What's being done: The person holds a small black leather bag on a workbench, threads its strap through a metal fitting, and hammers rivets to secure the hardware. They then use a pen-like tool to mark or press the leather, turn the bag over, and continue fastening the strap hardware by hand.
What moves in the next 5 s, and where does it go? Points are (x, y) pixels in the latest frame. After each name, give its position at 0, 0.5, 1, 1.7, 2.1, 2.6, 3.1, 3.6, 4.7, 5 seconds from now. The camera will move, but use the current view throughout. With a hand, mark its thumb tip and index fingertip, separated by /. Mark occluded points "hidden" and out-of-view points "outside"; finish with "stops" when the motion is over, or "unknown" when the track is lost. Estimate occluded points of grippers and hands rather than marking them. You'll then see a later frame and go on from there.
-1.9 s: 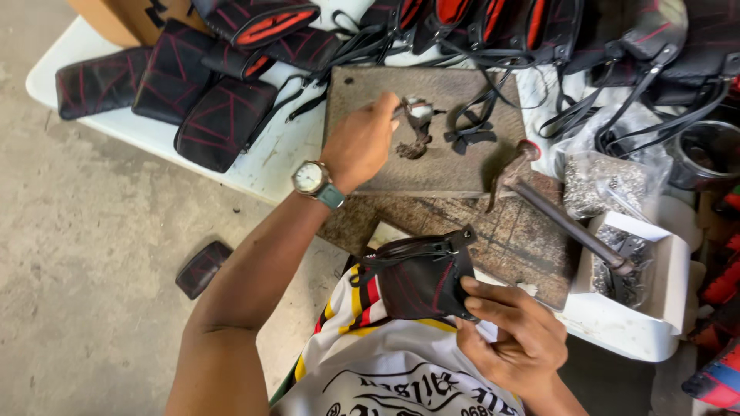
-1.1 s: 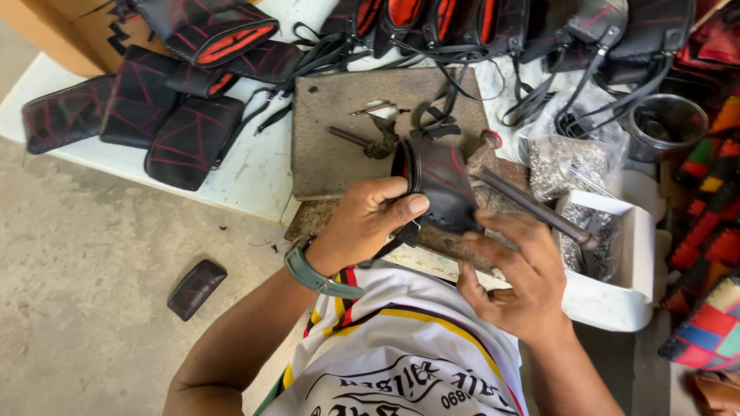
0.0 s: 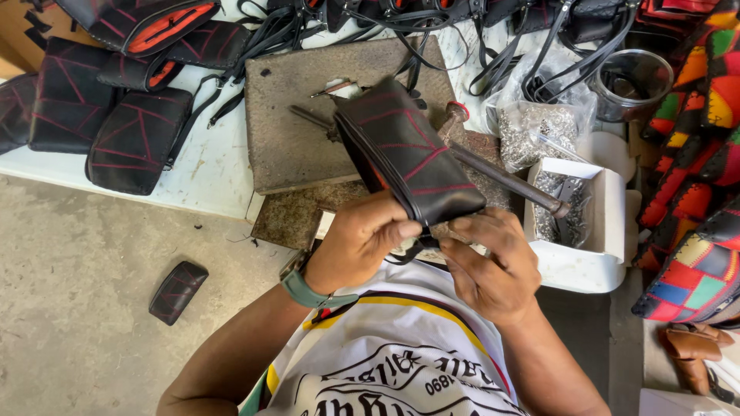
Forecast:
black leather pouch with wrist strap: (405, 153) (401, 156) (394, 172) (319, 261) (296, 269) (294, 272) (291, 265) (293, 266) (302, 269) (304, 266)
thick metal rivet setter rod: (312, 118) (312, 118) (312, 118) (312, 118) (312, 118) (312, 118) (312, 118) (317, 111) (273, 241) (282, 232)
left hand: (415, 230)/(415, 224) (420, 269)/(442, 270) (435, 260)/(431, 242) (323, 230)/(333, 235) (313, 241)/(303, 236) (308, 245)/(291, 208) (310, 228)/(295, 193) (317, 113)/(317, 104) (295, 242)/(287, 234) (302, 239)/(295, 230)
right hand: (438, 244)/(446, 243) (461, 263)/(475, 272) (444, 267)/(461, 248) (328, 315)/(324, 277) (305, 294)/(307, 267) (311, 294)/(309, 258) (302, 292)/(309, 258) (308, 292)/(311, 258) (309, 291)/(305, 255) (316, 289)/(312, 252)

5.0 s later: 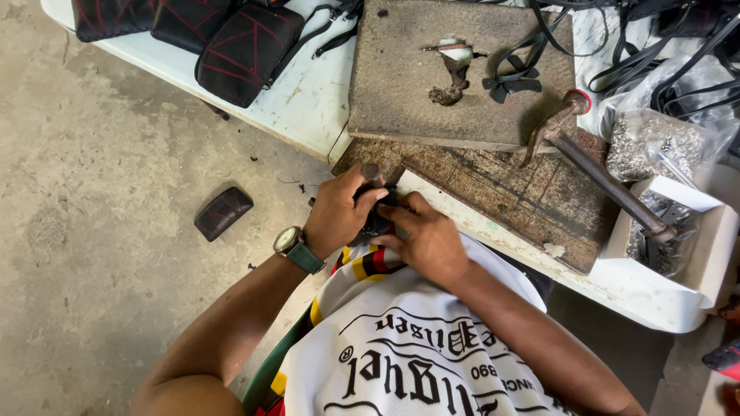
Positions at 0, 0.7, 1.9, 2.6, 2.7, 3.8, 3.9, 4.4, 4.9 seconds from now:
black leather pouch with wrist strap: (376, 217) (371, 223) (377, 215) (377, 194) (375, 188) outside outside outside outside
claw hammer with metal handle: (597, 173) (590, 152) (555, 179) (604, 195) stops
thick metal rivet setter rod: (372, 177) (385, 189) (372, 176) (353, 172) (352, 160) hidden hidden (421, 73) (421, 73)
left hand: (382, 191)/(378, 180) (386, 199)/(386, 186) (383, 193)/(382, 181) (374, 182)/(371, 172) (373, 174)/(371, 168) (545, 50)/(523, 15) (553, 35)/(531, 1) (567, 75)/(559, 47) (381, 46)/(376, 39)
right hand: (380, 243)/(385, 207) (577, 154)/(593, 144) (556, 194)/(557, 162) (380, 250)/(362, 238) (382, 251)/(370, 240) (549, 110)/(611, 72) (522, 120)/(610, 51) outside outside/(660, 3)

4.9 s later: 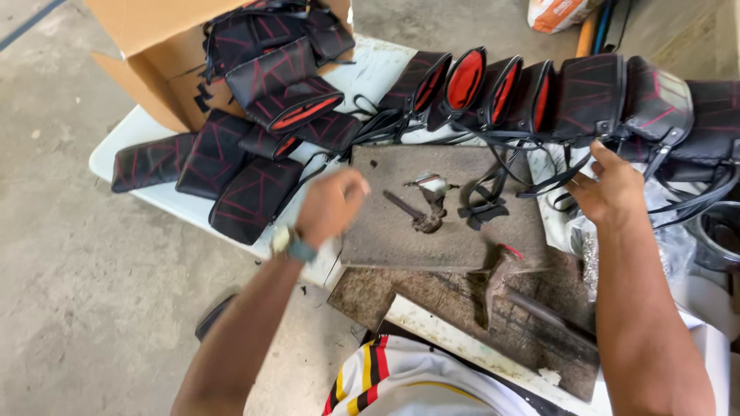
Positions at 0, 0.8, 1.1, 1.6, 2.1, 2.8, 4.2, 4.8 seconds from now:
black leather pouch with red lining: (295, 105) (282, 80) (371, 157) (506, 286) (495, 236) (511, 248) (524, 252) (529, 256)
small dark leather tab with holes: hidden hidden hidden hidden hidden (665, 322) (534, 284) (524, 277)
left hand: (367, 191)/(363, 186) (282, 113)/(266, 84) (337, 199)/(339, 155) (476, 371)/(462, 331) (509, 270)/(471, 262) (489, 256)/(488, 259) (519, 258)/(498, 275) (527, 280)/(518, 276)
right hand: (595, 140)/(598, 141) (570, 236)/(590, 204) (509, 286)/(535, 223) (567, 285)/(573, 256) (644, 339)/(673, 347) (669, 325)/(676, 317) (535, 301)/(561, 298) (614, 307)/(625, 307)

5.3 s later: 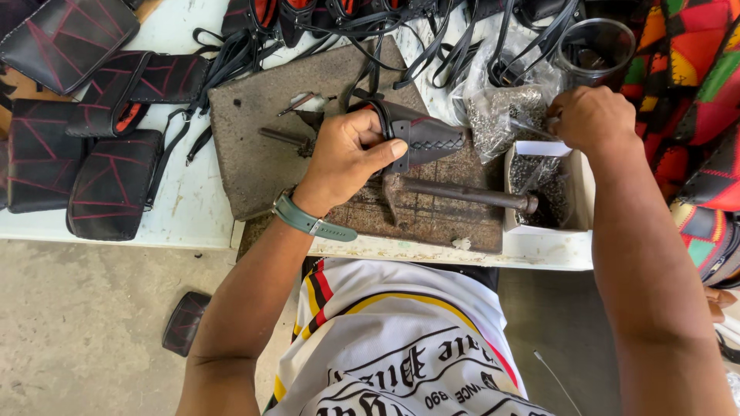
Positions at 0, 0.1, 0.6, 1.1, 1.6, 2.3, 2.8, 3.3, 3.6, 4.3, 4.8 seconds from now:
black leather pouch with red lining: (410, 134) (413, 133) (406, 131) (406, 126) (399, 125) (387, 126) (364, 130) (361, 135) (367, 140) (363, 137) (375, 141)
small dark leather tab with holes: (401, 143) (403, 141) (400, 144) (403, 137) (404, 136) (411, 145) (419, 150) (420, 157) (423, 159) (418, 156) (409, 145)
clear plastic pen: (534, 127) (535, 128) (530, 123) (564, 102) (615, 136) (563, 157) (523, 195) (535, 208) (536, 205) (527, 199) (521, 215)
left hand: (403, 148)/(399, 141) (403, 146)/(401, 138) (401, 148)/(402, 135) (402, 143)/(403, 126) (403, 143)/(401, 126) (410, 152)/(406, 137) (416, 164)/(406, 149) (419, 170)/(409, 156) (420, 170)/(407, 158) (419, 169)/(408, 153) (410, 156)/(397, 148)
right hand: (555, 126)/(555, 108) (554, 125)/(552, 111) (554, 135)/(549, 122) (576, 108)/(580, 99) (560, 112)/(559, 110) (472, 152)/(488, 139) (442, 163)/(461, 158) (449, 172)/(465, 167) (448, 173)/(466, 167) (444, 168)/(468, 163) (441, 193)/(458, 186)

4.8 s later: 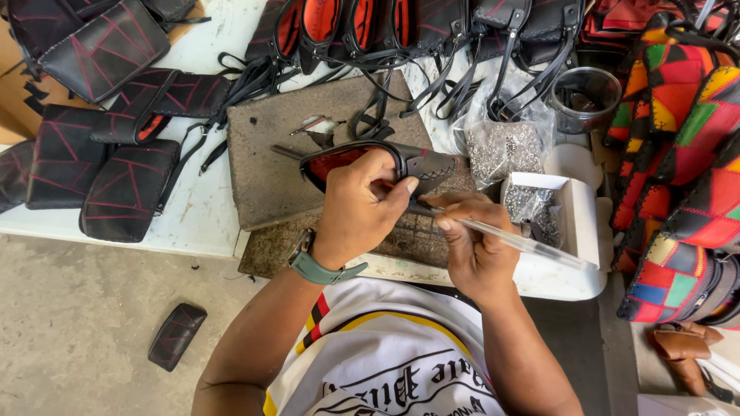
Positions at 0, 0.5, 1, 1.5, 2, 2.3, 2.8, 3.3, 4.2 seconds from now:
small dark leather tab with holes: (413, 171) (417, 169) (420, 166) (425, 165) (427, 178) (432, 186) (433, 181) (435, 185) (425, 182)
clear plastic pen: (515, 240) (507, 249) (511, 240) (511, 246) (544, 224) (530, 225) (530, 224) (538, 225) (503, 260)
left hand: (413, 181)/(402, 173) (417, 178)/(404, 173) (419, 177)/(405, 173) (423, 176)/(408, 173) (425, 185)/(413, 176) (430, 196)/(420, 184) (432, 194)/(422, 183) (434, 198)/(425, 187) (425, 193)/(410, 191)
right hand: (441, 217)/(457, 211) (434, 216)/(450, 213) (438, 215)/(455, 211) (443, 213)/(459, 210) (472, 203)/(490, 198) (459, 199)/(475, 196) (460, 196)/(475, 192) (466, 198)/(483, 194) (444, 229)/(456, 224)

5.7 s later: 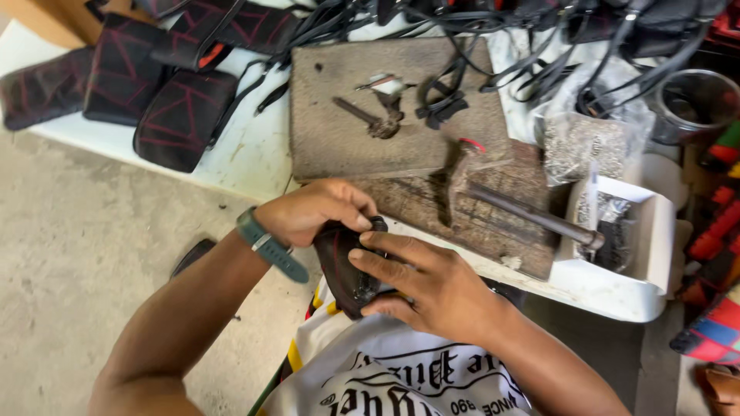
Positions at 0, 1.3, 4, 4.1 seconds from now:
worn grey work mat: (397, 110) (387, 134) (392, 152) (392, 152)
left hand: (358, 221)/(369, 224) (312, 185)/(284, 197) unknown
right hand: (379, 317)/(366, 256) (365, 306)/(367, 285) (368, 305)/(364, 292) (369, 306)/(363, 292)

